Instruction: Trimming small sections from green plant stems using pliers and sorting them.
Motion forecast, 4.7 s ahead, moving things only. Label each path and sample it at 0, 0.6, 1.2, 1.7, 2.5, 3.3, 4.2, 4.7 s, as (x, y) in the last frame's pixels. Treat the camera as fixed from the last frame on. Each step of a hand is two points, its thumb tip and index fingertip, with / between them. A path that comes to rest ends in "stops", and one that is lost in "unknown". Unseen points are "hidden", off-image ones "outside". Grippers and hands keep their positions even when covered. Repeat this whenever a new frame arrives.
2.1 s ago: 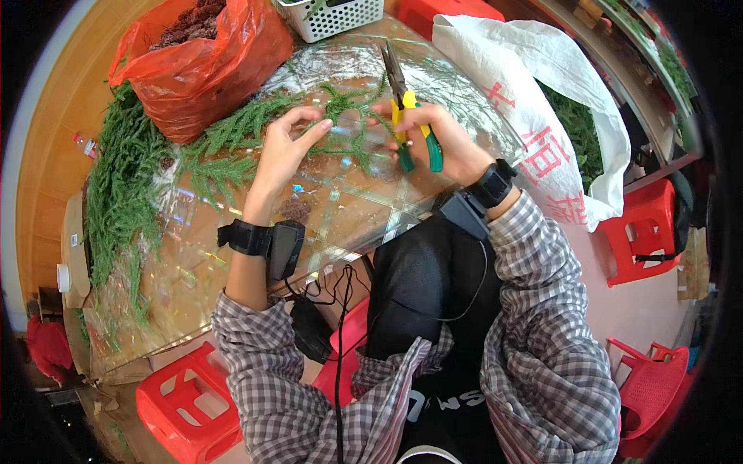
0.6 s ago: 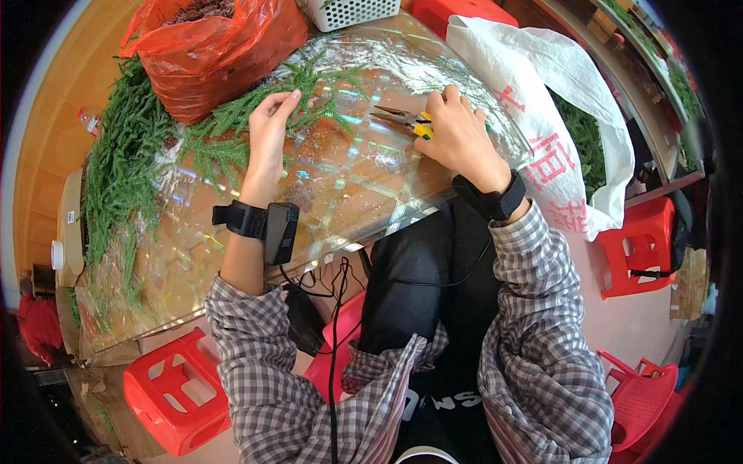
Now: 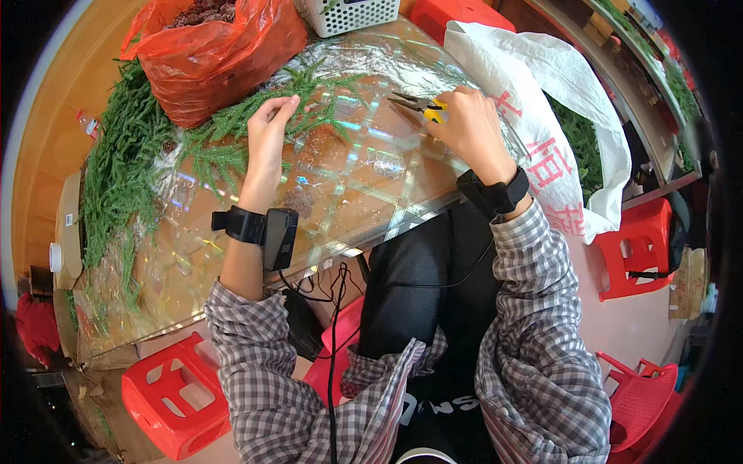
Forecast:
pliers with yellow-green handles: (431, 109) (446, 89) (447, 91) (455, 82) (453, 94) (457, 90) (446, 100) (454, 90)
right hand: (434, 121)/(442, 101) (448, 99)/(460, 84) (448, 100)/(460, 86) (453, 93)/(466, 79) (452, 104)/(464, 89) (456, 100)/(469, 86) (445, 111)/(460, 97) (452, 100)/(467, 89)

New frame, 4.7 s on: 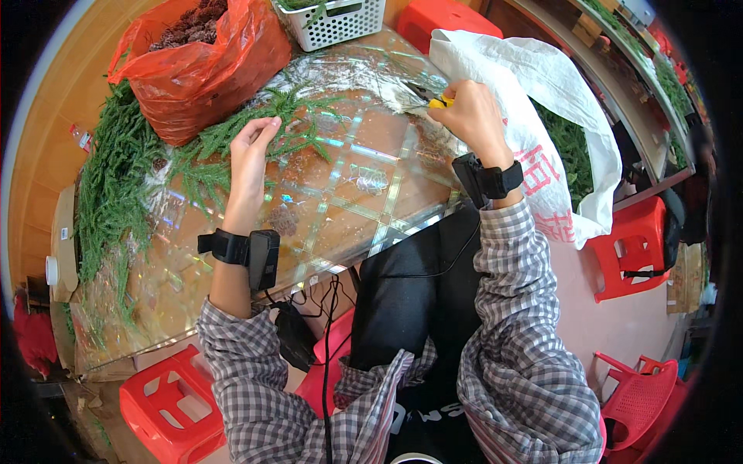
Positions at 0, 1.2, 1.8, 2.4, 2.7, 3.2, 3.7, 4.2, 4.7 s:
pliers with yellow-green handles: (438, 101) (432, 110) (441, 103) (438, 116) (442, 118) (432, 123) (428, 121) (441, 106) (441, 103)
right hand: (436, 111)/(452, 100) (429, 123)/(445, 108) (437, 113)/(453, 103) (438, 127)/(453, 112) (441, 131)/(456, 115) (431, 136)/(447, 122) (427, 132)/(441, 120) (440, 115)/(453, 105) (439, 114)/(455, 102)

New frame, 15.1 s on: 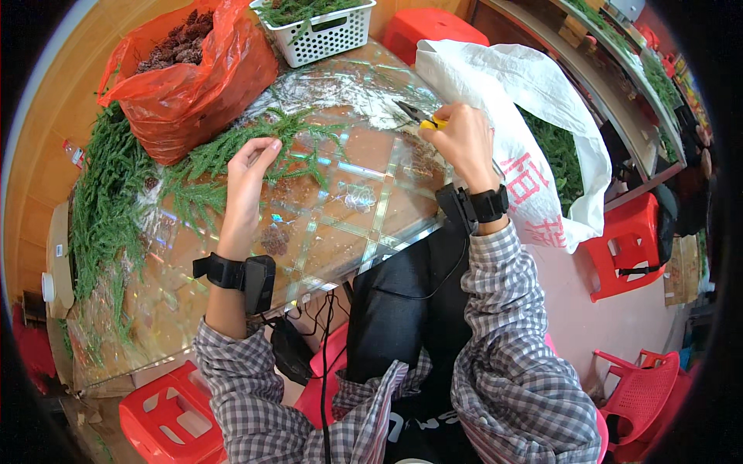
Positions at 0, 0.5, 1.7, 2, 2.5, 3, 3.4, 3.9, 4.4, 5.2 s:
pliers with yellow-green handles: (428, 122) (423, 124) (421, 126) (429, 104) (295, 109) (304, 107) (308, 102) (298, 107) (295, 112) (300, 122)
bunch of green conifer sprigs: (291, 140) (291, 140) (291, 140) (291, 140) (253, 136) (252, 136) (254, 134) (267, 133) (249, 131) (244, 134)
left hand: (276, 144)/(278, 143) (275, 143)/(277, 143) (276, 143)/(278, 142) (275, 140)/(278, 140) (238, 137)/(242, 136) (230, 135)/(232, 137) (239, 137)/(231, 133) (262, 151)/(259, 141) (234, 141)/(225, 137) (227, 146)/(217, 143)
right hand: (427, 133)/(441, 122) (423, 134)/(434, 120) (419, 132)/(436, 121) (419, 114)/(439, 103) (299, 97)/(273, 115) (296, 131)/(282, 119) (298, 125)/(285, 110) (293, 132)/(279, 117) (292, 132)/(285, 121) (292, 142)/(292, 138)

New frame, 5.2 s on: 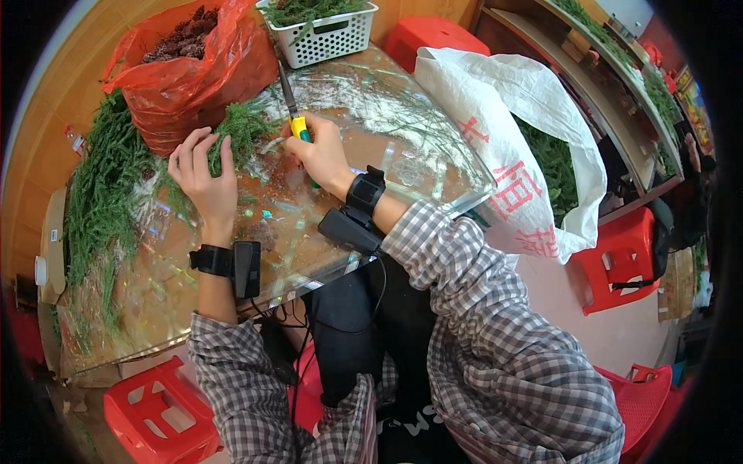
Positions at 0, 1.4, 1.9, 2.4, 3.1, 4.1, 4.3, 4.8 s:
pliers with yellow-green handles: (297, 122) (291, 125) (288, 126) (287, 126) (284, 127) (281, 130) (285, 127) (287, 127)

